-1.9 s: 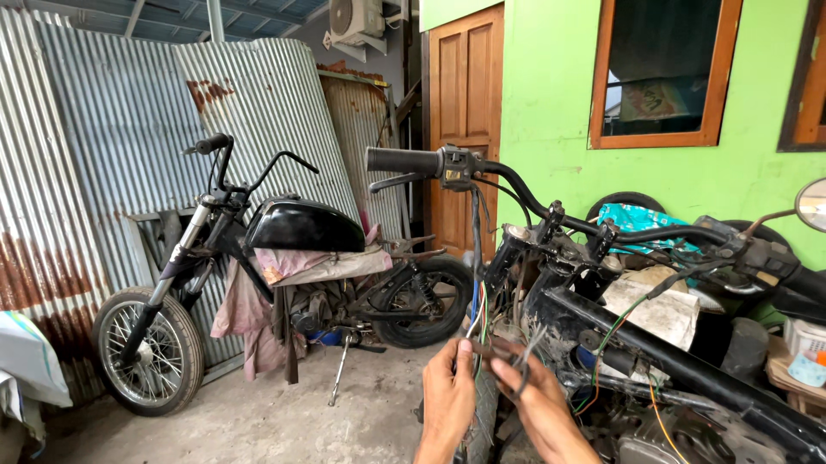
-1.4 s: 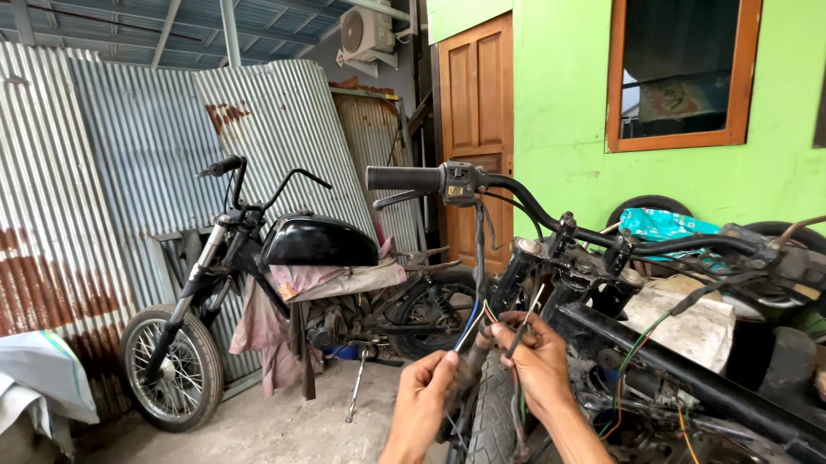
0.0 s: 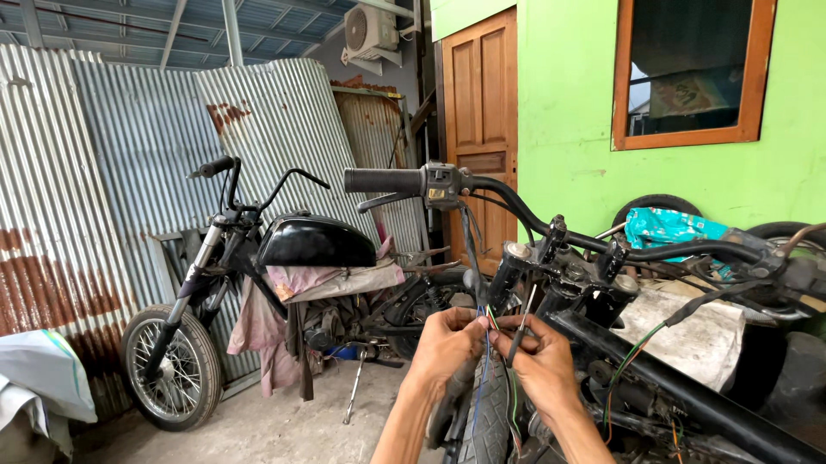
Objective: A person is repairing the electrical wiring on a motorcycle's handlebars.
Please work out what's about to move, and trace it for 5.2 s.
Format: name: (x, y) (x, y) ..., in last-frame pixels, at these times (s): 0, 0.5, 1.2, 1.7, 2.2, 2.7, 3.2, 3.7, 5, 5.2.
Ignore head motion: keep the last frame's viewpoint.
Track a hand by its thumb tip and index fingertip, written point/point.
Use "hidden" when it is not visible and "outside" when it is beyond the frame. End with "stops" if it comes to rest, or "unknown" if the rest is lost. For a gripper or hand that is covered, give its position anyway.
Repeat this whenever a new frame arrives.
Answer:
multicolored wiring harness: (492, 343) (490, 342) (494, 341) (487, 343) (484, 344) (477, 346) (479, 347) (480, 348) (511, 341) (510, 341)
black-handled scissors: (521, 330) (515, 330) (522, 327) (521, 331) (526, 330) (516, 333) (520, 333) (514, 336) (540, 338) (538, 338)
left hand: (487, 318)/(485, 326) (489, 324)/(488, 326) (494, 325)/(492, 319) (491, 316)/(480, 321) (487, 324)/(468, 314) (485, 326)/(472, 326) (481, 322)/(477, 331) (469, 318)/(483, 326) (460, 313)/(466, 316) (452, 304)/(451, 307)
right hand: (488, 333)/(493, 325) (490, 339)/(493, 321) (495, 335)/(502, 323) (490, 337)/(493, 330) (499, 334)/(502, 326) (485, 345)/(493, 330) (492, 340)/(498, 328) (486, 348)/(495, 335) (508, 338)/(509, 339) (505, 340)/(508, 342)

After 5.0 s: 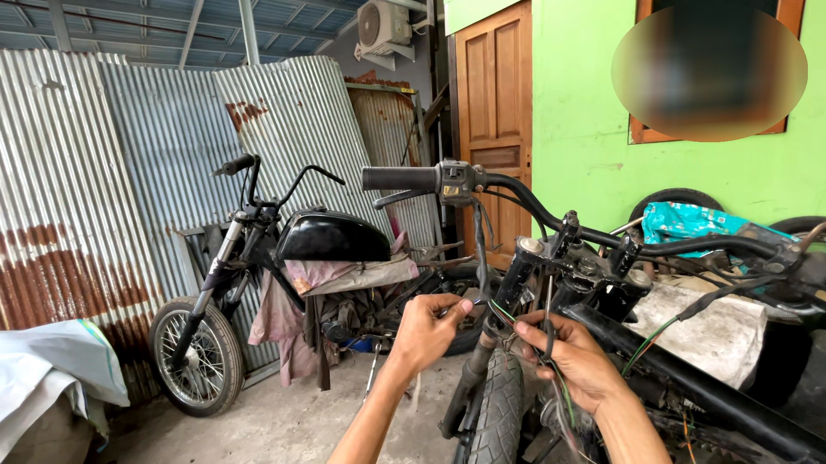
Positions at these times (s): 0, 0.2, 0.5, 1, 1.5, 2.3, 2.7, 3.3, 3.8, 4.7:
multicolored wiring harness: (520, 331) (519, 331) (517, 340) (516, 339) (508, 355) (473, 383) (470, 381) (475, 380) (478, 386) (478, 390)
black-handled scissors: (549, 329) (547, 329) (551, 336) (547, 342) (544, 365) (495, 424) (492, 429) (493, 438) (495, 441) (503, 435)
left hand: (471, 303)/(477, 307) (462, 295)/(462, 298) (415, 320)/(419, 330) (403, 355)/(408, 364) (411, 345)/(414, 344) (407, 382)/(411, 395) (405, 385)/(410, 403) (430, 414)/(417, 354) (464, 370)/(444, 371) (480, 380)/(491, 388)
right hand: (517, 329)/(518, 329) (515, 330)/(518, 332) (519, 340)/(524, 341) (518, 348)/(524, 349) (512, 363)/(512, 362) (471, 404)/(472, 406) (466, 410)/(469, 417) (465, 422)/(467, 427) (471, 423)/(473, 430) (468, 431)/(473, 429)

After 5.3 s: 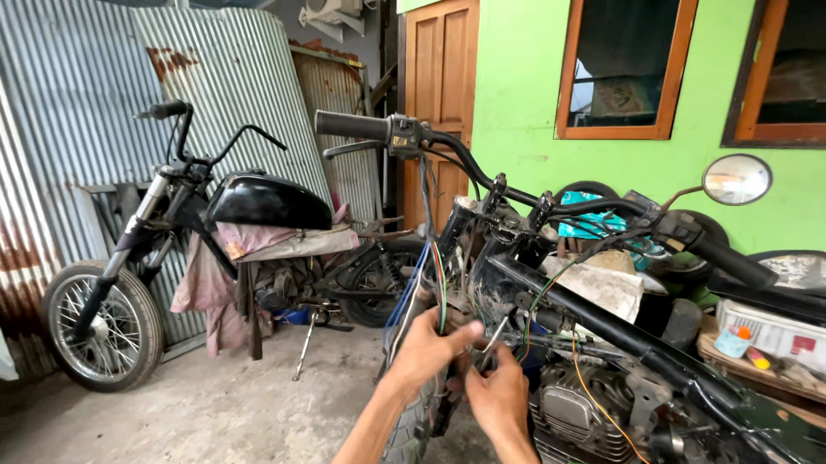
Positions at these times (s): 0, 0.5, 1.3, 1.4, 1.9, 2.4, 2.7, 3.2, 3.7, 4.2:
multicolored wiring harness: (443, 309) (442, 308) (444, 321) (447, 322) (454, 325) (445, 335) (426, 338) (422, 326) stops
black-handled scissors: (488, 351) (465, 361) (478, 386) (482, 388) (478, 408) (479, 437) (447, 436) (438, 432) (439, 430) (448, 439)
left hand: (480, 326)/(466, 327) (468, 342)/(463, 342) (477, 363)/(461, 374) (480, 366)/(465, 379) (473, 389)/(469, 396) (468, 400)/(453, 412) (447, 413)/(445, 402) (442, 400)/(445, 392) (442, 403)/(438, 407) (445, 409)/(437, 417)
right hand: (462, 357)/(475, 351) (449, 369)/(444, 364) (461, 407)/(462, 389) (467, 413)/(464, 394) (453, 434)/(486, 423) (457, 451)/(488, 448) outside (419, 462)/(458, 460) outside/(458, 460) outside

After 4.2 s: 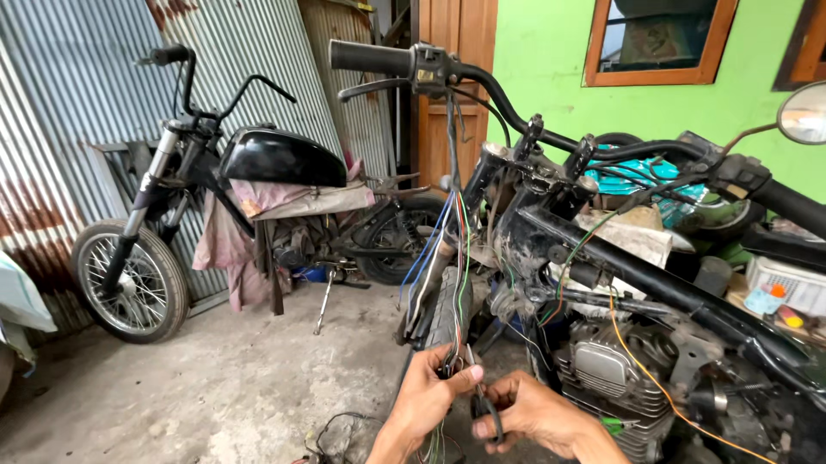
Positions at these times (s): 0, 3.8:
multicolored wiring harness: (462, 284) (482, 300)
left hand: (482, 367)/(474, 375) outside/(484, 457)
right hand: (471, 431)/(491, 423) (484, 455)/(477, 443)

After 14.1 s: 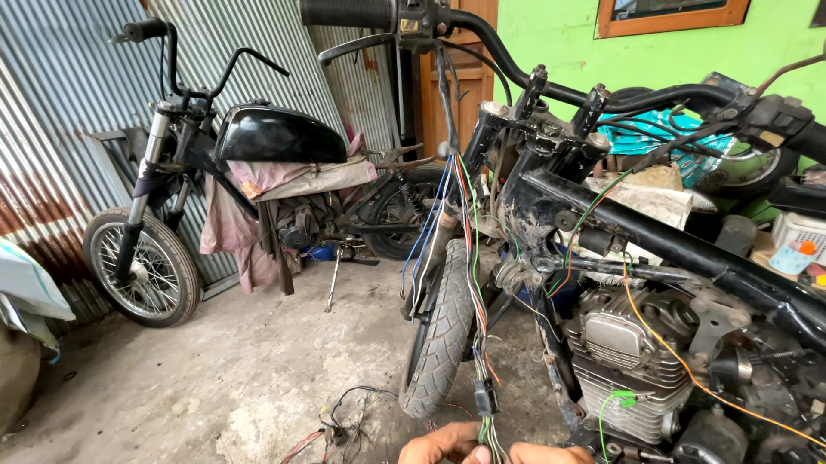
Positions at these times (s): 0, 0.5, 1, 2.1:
multicolored wiring harness: hidden (476, 277) (457, 273) (465, 274)

